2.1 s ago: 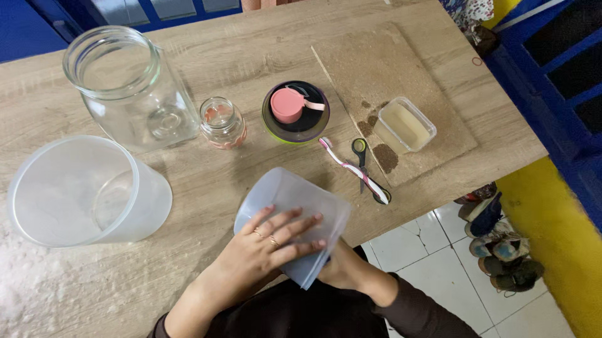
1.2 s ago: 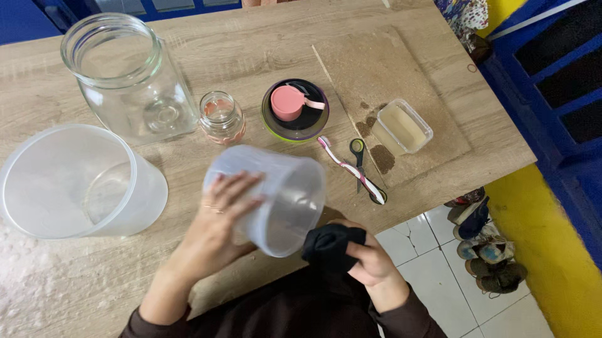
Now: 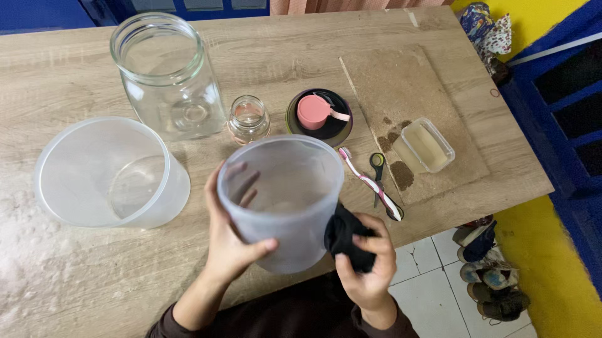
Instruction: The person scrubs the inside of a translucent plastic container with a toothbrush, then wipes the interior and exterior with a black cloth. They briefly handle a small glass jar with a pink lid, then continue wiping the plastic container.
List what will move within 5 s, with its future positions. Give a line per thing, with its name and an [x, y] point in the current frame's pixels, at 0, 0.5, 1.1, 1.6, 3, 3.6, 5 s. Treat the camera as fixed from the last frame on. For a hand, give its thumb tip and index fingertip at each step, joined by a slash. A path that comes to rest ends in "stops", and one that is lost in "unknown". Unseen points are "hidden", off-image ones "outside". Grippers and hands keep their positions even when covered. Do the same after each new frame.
medium translucent plastic container: [282, 203] [294, 217] [295, 208] [295, 201] [287, 205] [280, 244] [309, 248]
black cloth: [349, 237] [325, 235] [351, 209] [347, 215] [348, 209] [301, 235] hidden
left hand: [275, 245]/[222, 166] [277, 213]/[251, 164] [282, 234]/[246, 167] [267, 224]/[247, 177] [258, 251]/[242, 189] [249, 270]/[194, 206] [298, 273]/[340, 262]
right hand: [341, 251]/[360, 241] [325, 248]/[325, 226] [345, 214]/[355, 194] [344, 224]/[352, 201] [344, 216]/[347, 196] [305, 232]/[295, 211] [295, 261]/[284, 232]

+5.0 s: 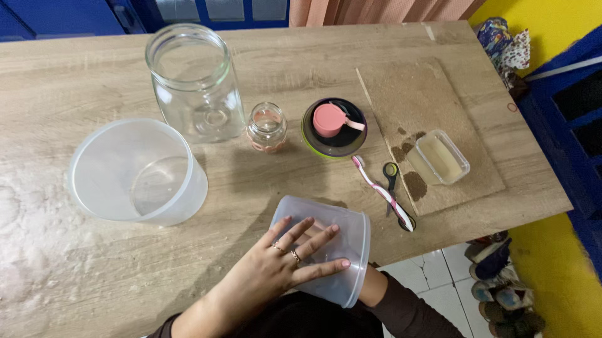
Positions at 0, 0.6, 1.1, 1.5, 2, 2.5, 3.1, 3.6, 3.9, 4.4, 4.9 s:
medium translucent plastic container: [320, 247] [320, 237] [307, 229] [302, 218] [301, 218] [292, 234] [302, 236] [300, 233] [299, 230] [285, 221] [296, 221]
black cloth: hidden [307, 247] hidden hidden hidden [284, 206] [274, 248] [283, 216] [281, 215] [268, 218] [280, 246]
left hand: [308, 271]/[350, 261] [293, 278]/[319, 220] [283, 273]/[298, 200] [271, 254]/[289, 178] [276, 257]/[283, 179] [260, 271]/[258, 182] [258, 274]/[261, 188] [258, 269]/[258, 186] [258, 268]/[258, 187] [258, 286]/[229, 181] [273, 274]/[267, 177]
right hand: [304, 262]/[294, 233] [293, 251]/[286, 225] [281, 237]/[271, 210] [273, 239]/[264, 214] [286, 214]/[282, 198] [291, 230]/[269, 218] [293, 269]/[282, 265] [293, 224]/[285, 204] [295, 226]/[281, 205] [282, 231]/[270, 220] [283, 246]/[269, 228]

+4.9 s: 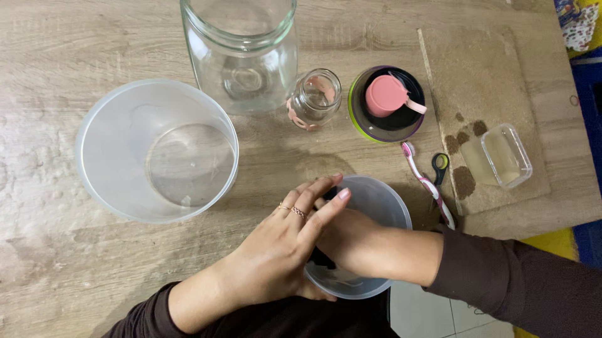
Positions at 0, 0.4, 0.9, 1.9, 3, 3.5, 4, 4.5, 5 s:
medium translucent plastic container: [355, 237] [355, 241] [354, 240] [310, 209] stops
black cloth: [323, 253] [318, 255] [315, 252] [382, 203] [383, 208] stops
small glass jar: [314, 99] [314, 99] [314, 99] [314, 99] [322, 114] [438, 199] [450, 222] [441, 221] [423, 215]
pink lettered jar sleeve: [304, 115] [304, 115] [304, 115] [304, 115] [305, 130] [410, 205] [412, 228] [407, 227] [399, 216]
left hand: [329, 301]/[344, 192] [325, 304]/[346, 197] [334, 300]/[337, 206] [376, 324]/[411, 295] [400, 248]/[420, 232] [460, 269]/[475, 223] [467, 267]/[458, 196] [467, 264]/[450, 205] [429, 242]/[415, 193]
right hand: [323, 251]/[307, 228] [328, 257]/[307, 233] [325, 273]/[341, 268] [393, 222]/[404, 197] [345, 120]/[349, 113] [487, 198]/[472, 186] [496, 242]/[493, 218] [506, 232]/[492, 214] [502, 227]/[486, 196]

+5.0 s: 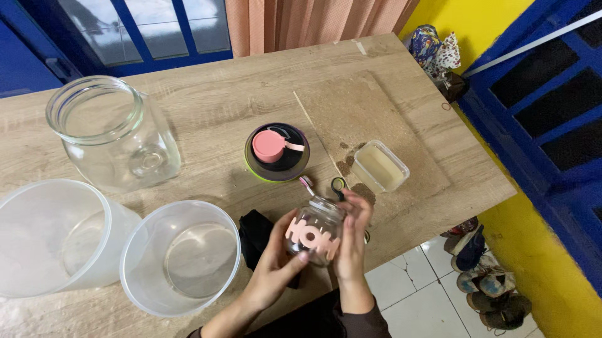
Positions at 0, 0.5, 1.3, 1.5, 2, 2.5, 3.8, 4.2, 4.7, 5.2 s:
small glass jar: [316, 231] [303, 217] [300, 224] [301, 224] [304, 228] [302, 231] [300, 227] [302, 229] [298, 213] [303, 204]
pink lettered jar sleeve: [313, 238] [302, 223] [299, 223] [299, 222] [304, 230] [304, 236] [306, 243] [308, 251] [298, 243] [291, 233]
left hand: [308, 253]/[296, 214] [303, 251]/[278, 219] [302, 246]/[282, 223] [303, 247]/[282, 225] [304, 253]/[285, 238] [306, 254]/[293, 220] [297, 252]/[297, 231] [300, 259]/[301, 245] [297, 260]/[297, 247] [290, 260]/[299, 240]
right hand: [350, 221]/[347, 198] [310, 239]/[324, 209] [314, 238]/[319, 224] [313, 238]/[320, 223] [315, 246]/[323, 218] [311, 252]/[317, 226] [320, 236]/[313, 202] [300, 207]/[298, 204] [310, 185]/[309, 192] [327, 173]/[324, 180]

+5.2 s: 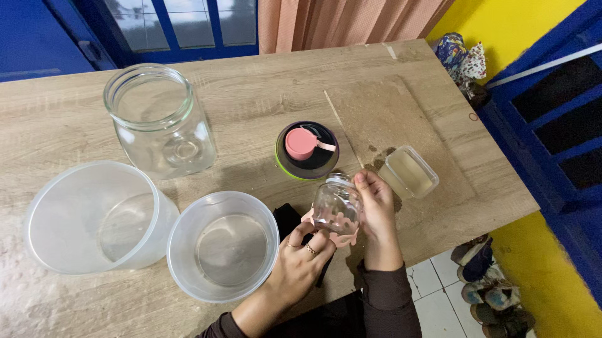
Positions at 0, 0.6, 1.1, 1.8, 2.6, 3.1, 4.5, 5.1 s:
medium translucent plastic container: [224, 247] [224, 247] [224, 247] [231, 251] [259, 245] [261, 246] [244, 267] [279, 286]
black cloth: [289, 225] [289, 225] [289, 225] [287, 234] [301, 211] [295, 225] [353, 216] [312, 211]
small glass jar: [338, 205] [300, 178] [251, 163] [244, 163] stops
pink lettered jar sleeve: [334, 232] [329, 232] [297, 235] stops
left hand: [320, 258]/[331, 240] [319, 254]/[324, 232] [275, 275]/[275, 261] [244, 303]/[155, 250] [276, 296]/[272, 207] [252, 306]/[271, 214] [242, 330]/[176, 255] outside/[181, 269]
right hand: [359, 176]/[355, 183] [314, 181]/[315, 168] [261, 181]/[252, 164] [279, 262]/[286, 226] [272, 251]/[258, 243] [254, 253]/[239, 240] [374, 213]/[368, 195] [325, 230]/[311, 227]

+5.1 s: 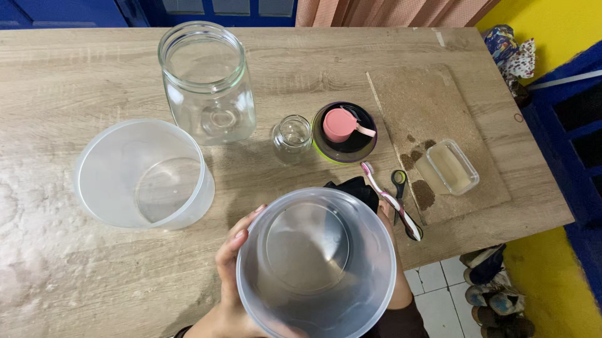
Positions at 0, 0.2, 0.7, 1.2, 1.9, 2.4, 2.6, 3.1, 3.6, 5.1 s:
medium translucent plastic container: [314, 263] [317, 270] [272, 227] [299, 217] [291, 185] [309, 221] [308, 218] [300, 215] [298, 217] [294, 215]
black cloth: [356, 192] [356, 197] [361, 224] [419, 215] [358, 223] [359, 223] [356, 219] [350, 217] [365, 212] [347, 206]
left hand: outside/[236, 236] outside/[235, 244] [220, 265]/[185, 203] [231, 215]/[281, 211] [264, 236]/[231, 192] [302, 253]/[243, 170] [304, 247]/[251, 172] [282, 226]/[249, 168] [265, 221]/[249, 167] [292, 239]/[240, 175]
right hand: [362, 214]/[346, 209] [354, 214]/[338, 208] [375, 207]/[363, 196] [428, 220]/[427, 195] [367, 217]/[363, 197] [327, 249]/[359, 194] [334, 237]/[361, 194] [339, 233]/[351, 196] [371, 210]/[369, 185] [346, 211]/[339, 188]

